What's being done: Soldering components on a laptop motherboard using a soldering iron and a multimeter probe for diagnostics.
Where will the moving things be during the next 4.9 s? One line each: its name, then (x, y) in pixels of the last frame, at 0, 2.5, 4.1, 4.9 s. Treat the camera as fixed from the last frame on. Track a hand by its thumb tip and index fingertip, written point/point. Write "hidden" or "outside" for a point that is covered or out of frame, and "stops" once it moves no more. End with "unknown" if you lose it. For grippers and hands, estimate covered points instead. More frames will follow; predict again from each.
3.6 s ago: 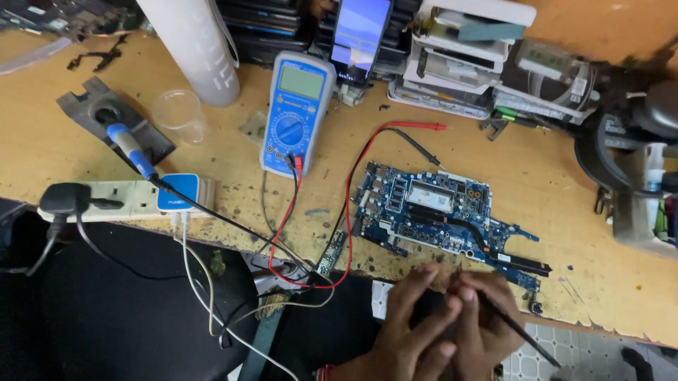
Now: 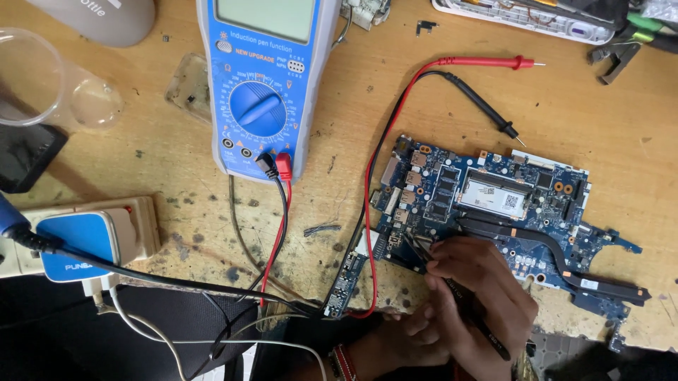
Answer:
blue and grey soldering iron: (8, 218) (8, 218) (217, 175) (606, 327)
right hand: (432, 276)/(428, 269) outside unknown

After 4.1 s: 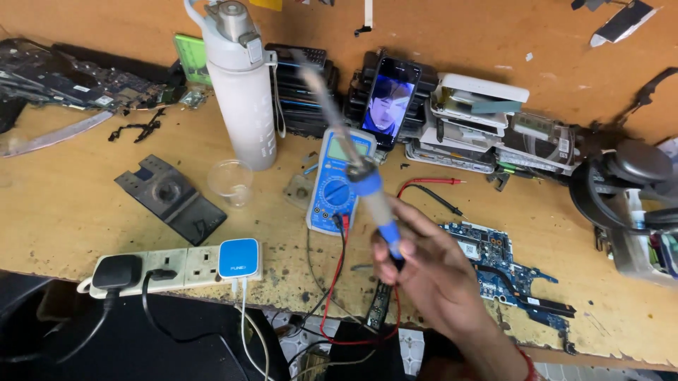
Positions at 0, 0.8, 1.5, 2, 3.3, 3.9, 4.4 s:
black tweezers: hidden hidden (424, 317) (416, 316) (416, 334) (415, 322) (416, 322)
blue and grey soldering iron: (364, 182) (564, 323) (495, 344) (490, 346) (477, 342) (487, 346) (476, 345)
right hand: (402, 248)/(373, 202) (561, 352)/(553, 325) (481, 364)/(502, 344) (475, 358)/(486, 337) (467, 358)/(485, 344) (471, 353)/(491, 344) (473, 358)/(473, 339)

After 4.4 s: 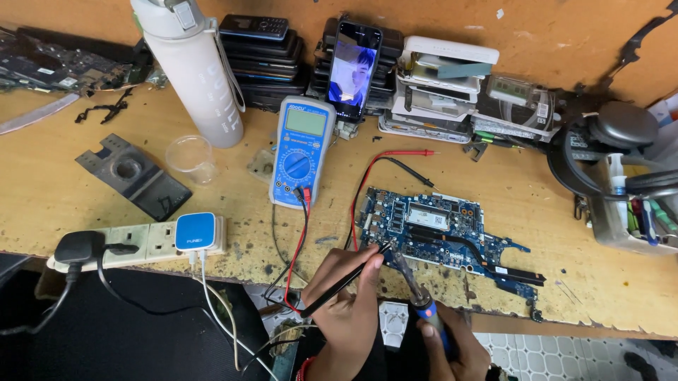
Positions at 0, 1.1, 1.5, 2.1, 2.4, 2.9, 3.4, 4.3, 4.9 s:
black tweezers: (344, 282) (337, 288) (344, 289) (342, 285) (341, 287) (345, 289) (339, 265) (330, 241) (332, 235)
blue and grey soldering iron: (425, 308) (424, 311) (435, 311) (426, 309) (431, 312) (450, 291) (466, 262) (471, 229) (441, 244)
left hand: (376, 259)/(376, 248) (372, 265)/(375, 254) (377, 262)/(374, 252) (372, 260)/(372, 248) (372, 263)/(373, 253) (377, 267)/(377, 256) (369, 246)/(375, 240) (350, 225)/(351, 216) (353, 222)/(351, 234)
right hand: (424, 322)/(429, 305) (421, 322)/(427, 309) (429, 323)/(440, 312) (420, 318)/(431, 316) (425, 324)/(435, 323) (441, 324)/(468, 298) (451, 310)/(454, 289) (478, 241)/(494, 240) (457, 253)/(470, 246)

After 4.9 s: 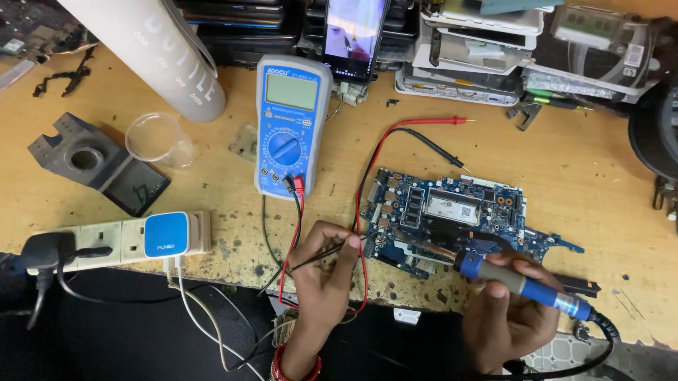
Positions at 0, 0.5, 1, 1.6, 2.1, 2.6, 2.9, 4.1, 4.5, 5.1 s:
blue and grey soldering iron: (475, 266) (467, 270) (465, 271) (473, 272) (461, 268) (455, 274) (456, 281) (479, 269) (466, 279) (474, 271)
right hand: (497, 285)/(516, 270) (491, 287)/(508, 277) (488, 289)/(508, 282) (495, 290)/(521, 287) (474, 293)/(501, 286) (468, 296)/(490, 290) (480, 298)/(498, 290) (507, 274)/(514, 283) (495, 282)/(507, 286) (499, 293)/(522, 284)

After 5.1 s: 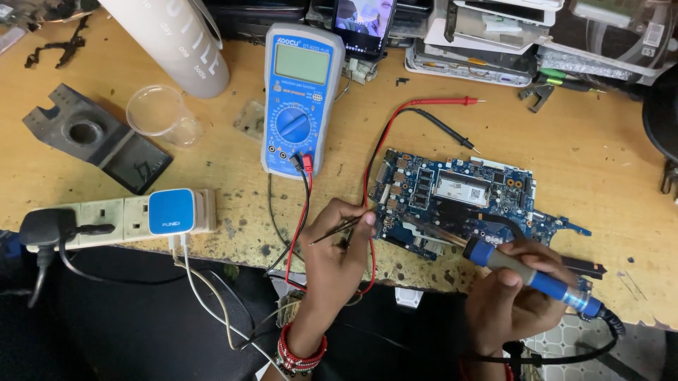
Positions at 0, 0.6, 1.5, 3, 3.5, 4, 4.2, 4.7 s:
black tweezers: (344, 226) (349, 229) (351, 228) (302, 332) (263, 333) (252, 322) (251, 317) (254, 307)
blue and grey soldering iron: (484, 253) (473, 256) (476, 258) (338, 223) (281, 210) (271, 202) (266, 198) (267, 192)
smartphone with lit screen: (363, 17) (363, 17) (363, 17) (363, 17) (363, 17) (344, 41) outside outside
left hand: (371, 216)/(370, 220) (374, 218)/(371, 231) (375, 219)/(373, 232) (379, 325)/(367, 310) (332, 315)/(330, 299) (320, 298)/(319, 286) (317, 293)/(318, 279) (318, 283)/(316, 267)
right hand: (510, 274)/(532, 266) (499, 275)/(521, 271) (504, 279)/(522, 273) (356, 305)/(357, 266) (394, 56)/(394, 36) (390, 42)/(390, 35) (418, 2)/(408, 2) outside

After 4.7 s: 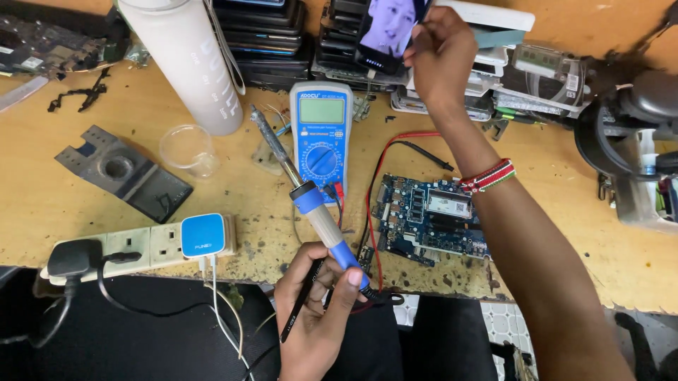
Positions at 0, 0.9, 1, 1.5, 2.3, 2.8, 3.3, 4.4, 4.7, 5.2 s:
black tweezers: (303, 295) (304, 292) (304, 292) (302, 292) (329, 304) (316, 299) (376, 307) (374, 249) (357, 236) (356, 241)
blue and grey soldering iron: (308, 200) (310, 198) (310, 198) (310, 197) (342, 207) (329, 201) (410, 220) (492, 207) (491, 230) (484, 218)
smartphone with lit screen: (390, 23) (363, 42) (361, 42) (362, 42) (374, 39) stops
left hand: (357, 269)/(350, 260) (357, 267)/(349, 256) (357, 267)/(349, 258) (357, 266)/(349, 257) (386, 280)/(377, 275) (373, 275)/(365, 267) (425, 293)/(415, 296) (385, 232)/(376, 194) (373, 220)/(358, 189) (375, 227)/(369, 201)
right hand: (424, 32)/(417, 22) (387, 46)/(379, 34) (386, 45)/(382, 36) (391, 54)/(394, 42) (387, 113)/(364, 57) (417, 89)/(405, 47) (426, 295)/(414, 285) (486, 245)/(498, 242) (493, 253)/(519, 268) (487, 242)/(509, 247)

